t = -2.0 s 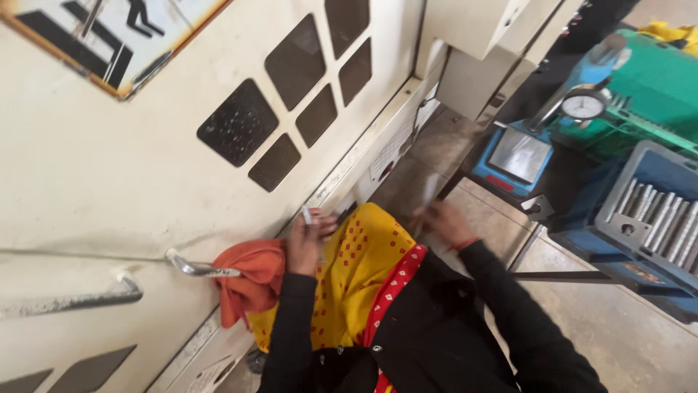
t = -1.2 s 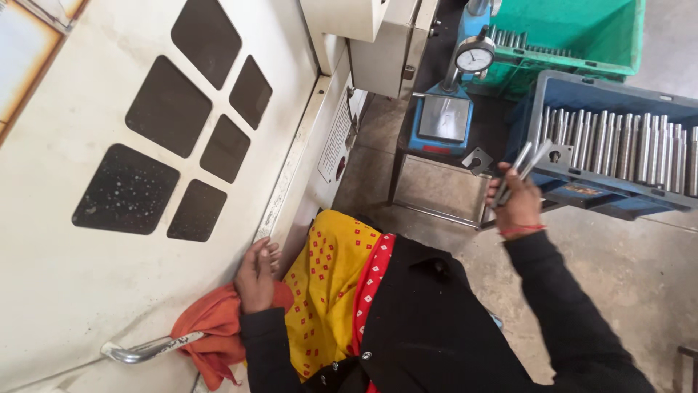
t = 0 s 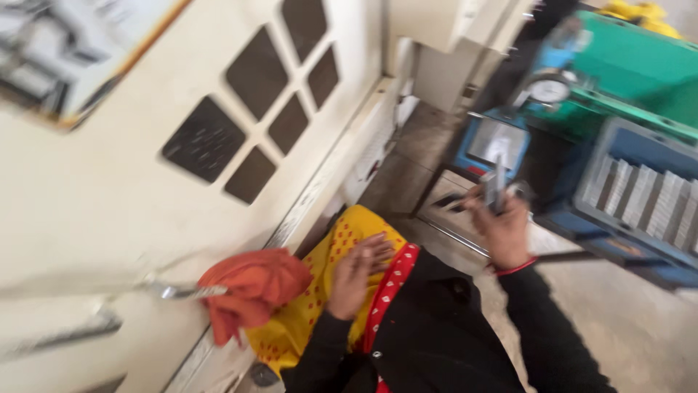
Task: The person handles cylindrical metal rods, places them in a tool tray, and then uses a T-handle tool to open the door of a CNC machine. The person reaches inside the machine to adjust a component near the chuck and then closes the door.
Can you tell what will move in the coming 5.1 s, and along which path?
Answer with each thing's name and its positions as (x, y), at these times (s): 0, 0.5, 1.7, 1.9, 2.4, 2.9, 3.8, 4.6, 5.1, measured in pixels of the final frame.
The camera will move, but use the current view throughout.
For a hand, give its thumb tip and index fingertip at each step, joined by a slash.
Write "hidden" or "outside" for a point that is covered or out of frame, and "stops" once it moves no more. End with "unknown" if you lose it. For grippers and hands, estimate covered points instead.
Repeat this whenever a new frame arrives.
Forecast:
pair of shiny machined steel rods: (496, 186) (333, 259) (308, 288) (310, 287) (309, 287) (302, 301) (333, 298) (306, 289) (318, 290)
square steel snap gauge: (515, 193) (256, 312) (205, 371) (219, 363) (217, 359) (210, 363) (197, 371) (242, 344) (227, 358)
left hand: (363, 251)/(379, 239) (282, 281)/(302, 266) (273, 292)/(291, 276) (276, 291)/(292, 275) (276, 290)/(294, 277) (278, 289)/(297, 278) (252, 316)/(300, 281) (295, 287)/(306, 283) (287, 288)/(306, 282)
right hand: (469, 202)/(470, 199) (326, 283)/(323, 265) (315, 302)/(311, 288) (317, 301)/(311, 292) (314, 299)/(309, 289) (307, 306)/(307, 293) (320, 321)/(318, 293) (317, 296)/(307, 279) (325, 297)/(329, 294)

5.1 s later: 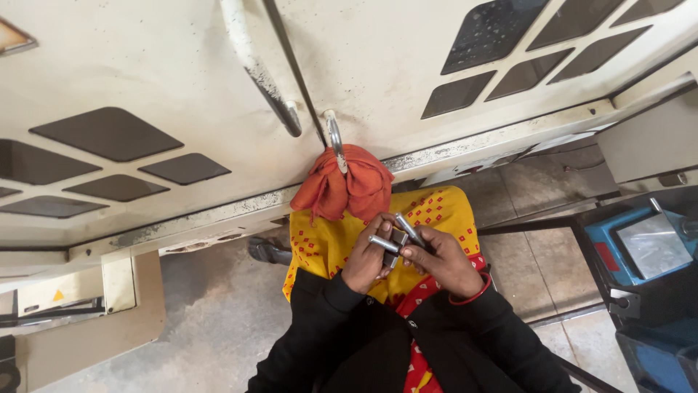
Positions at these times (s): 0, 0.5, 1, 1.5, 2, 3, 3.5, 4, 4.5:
pair of shiny machined steel rods: (400, 240) (421, 257) (432, 264) (427, 252) (428, 241) (487, 277) (667, 337) outside (593, 305)
square steel snap gauge: (394, 250) (417, 255) (427, 260) (415, 256) (426, 241) (438, 244) (677, 339) outside outside
left hand: (386, 220)/(401, 227) (417, 228)/(422, 241) (437, 236)/(438, 249) (429, 221)/(437, 239) (425, 240)/(437, 227) (449, 261)/(450, 238) (503, 313)/(520, 258) (464, 282)/(475, 253) (447, 275)/(454, 253)
right hand: (404, 251)/(406, 250) (402, 280)/(415, 254) (416, 288)/(421, 273) (422, 265)/(416, 266) (426, 251)/(420, 265) (475, 285)/(460, 285) (642, 341)/(629, 340) outside (585, 310)/(622, 317)

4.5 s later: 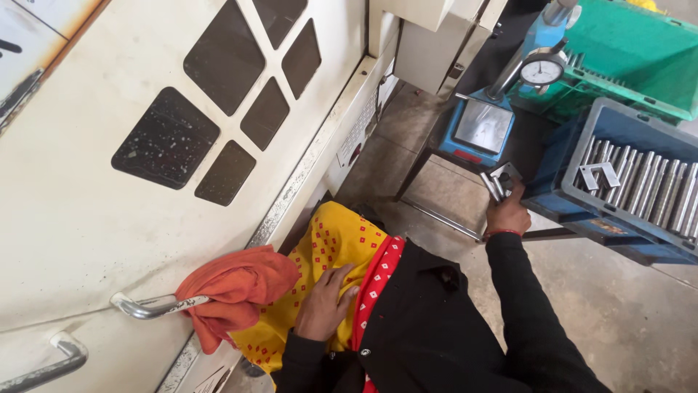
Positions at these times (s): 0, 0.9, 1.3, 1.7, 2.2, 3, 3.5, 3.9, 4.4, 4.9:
pair of shiny machined steel rods: (494, 188) (359, 277) (296, 292) (288, 297) (296, 303) (289, 326) (283, 313) (290, 297) (291, 309) (308, 298)
dark angular steel snap gauge: (506, 177) (337, 291) (286, 306) (288, 312) (283, 313) (282, 317) (277, 324) (282, 317) stops
left hand: (356, 286)/(350, 263) (325, 273)/(345, 270) (272, 299)/(279, 286) (270, 301)/(282, 291) (268, 303)/(281, 296) (264, 308)/(278, 303) (258, 312)/(276, 305) (264, 310)/(281, 303) stops
right hand: (494, 196)/(516, 179) (362, 282)/(349, 264) (300, 305)/(286, 285) (295, 302)/(287, 295) (289, 329)/(292, 309) (286, 334)/(278, 315) (290, 324)/(287, 312) (291, 320)/(288, 295) (297, 319)/(297, 307) (296, 322)/(304, 303)

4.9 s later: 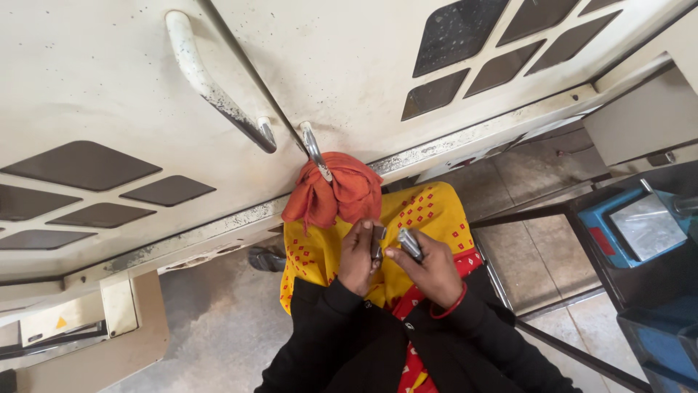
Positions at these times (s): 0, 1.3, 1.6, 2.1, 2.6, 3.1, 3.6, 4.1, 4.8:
pair of shiny machined steel rods: (411, 246) (395, 237) (406, 245) (477, 264) (603, 366) outside outside outside hidden
dark angular steel snap gauge: (377, 242) (378, 240) (396, 251) (412, 239) (404, 226) (397, 229) (365, 238) (367, 235) (364, 251)
left hand: (367, 222)/(382, 229) (370, 221)/(384, 230) (392, 224)/(403, 234) (411, 213)/(419, 227) (406, 209)/(412, 217) (394, 214)/(404, 220) (360, 210)/(370, 216) (359, 209)/(368, 213) (356, 232)/(369, 239)
right hand: (390, 255)/(402, 247) (394, 249)/(393, 241) (399, 257)/(395, 254) (456, 257)/(461, 273) (622, 352)/(616, 349) outside outside outside outside

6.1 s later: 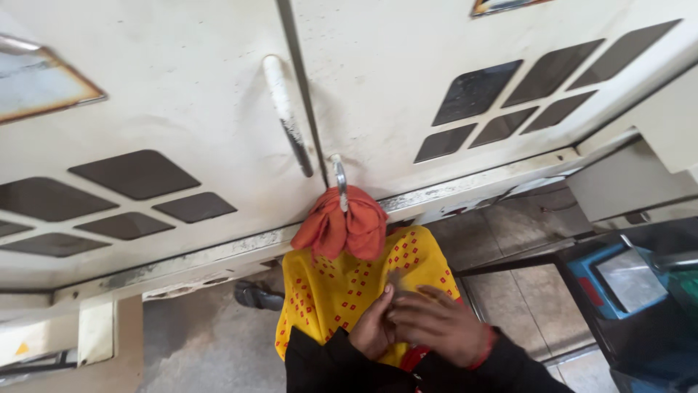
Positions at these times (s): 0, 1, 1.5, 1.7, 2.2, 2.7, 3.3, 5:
dark angular steel snap gauge: (394, 286) (621, 333) hidden hidden hidden hidden hidden hidden
pair of gray steel rods: hidden (358, 301) (349, 313) (346, 313) (341, 319) (305, 348) (244, 334) (241, 138)
left hand: (385, 288)/(411, 297) (360, 284)/(365, 290) (349, 299)/(355, 300) (345, 299)/(352, 300) (340, 303)/(347, 301) (316, 358)/(325, 325) (219, 306)/(275, 286) (248, 141)/(277, 132)
right hand: (423, 338)/(407, 330) (632, 326)/(626, 313) (615, 305)/(623, 314) (621, 306)/(626, 312) (554, 286)/(535, 273) (347, 319)/(343, 305) (175, 250)/(182, 231) unknown

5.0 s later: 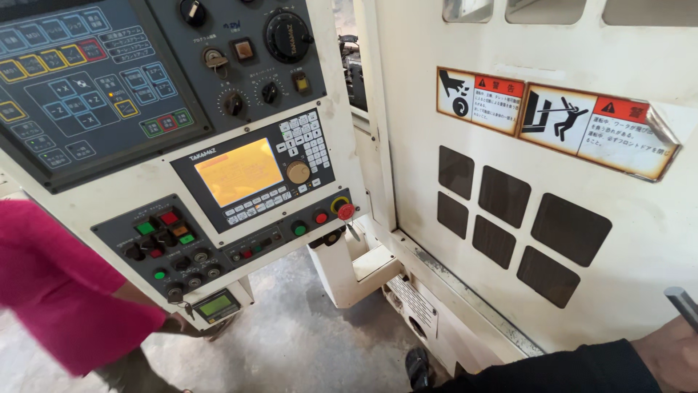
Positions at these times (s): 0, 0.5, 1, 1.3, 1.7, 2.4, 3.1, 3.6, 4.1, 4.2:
pair of gray steel rods: (685, 307) (690, 319) (697, 333) outside outside outside outside outside outside outside

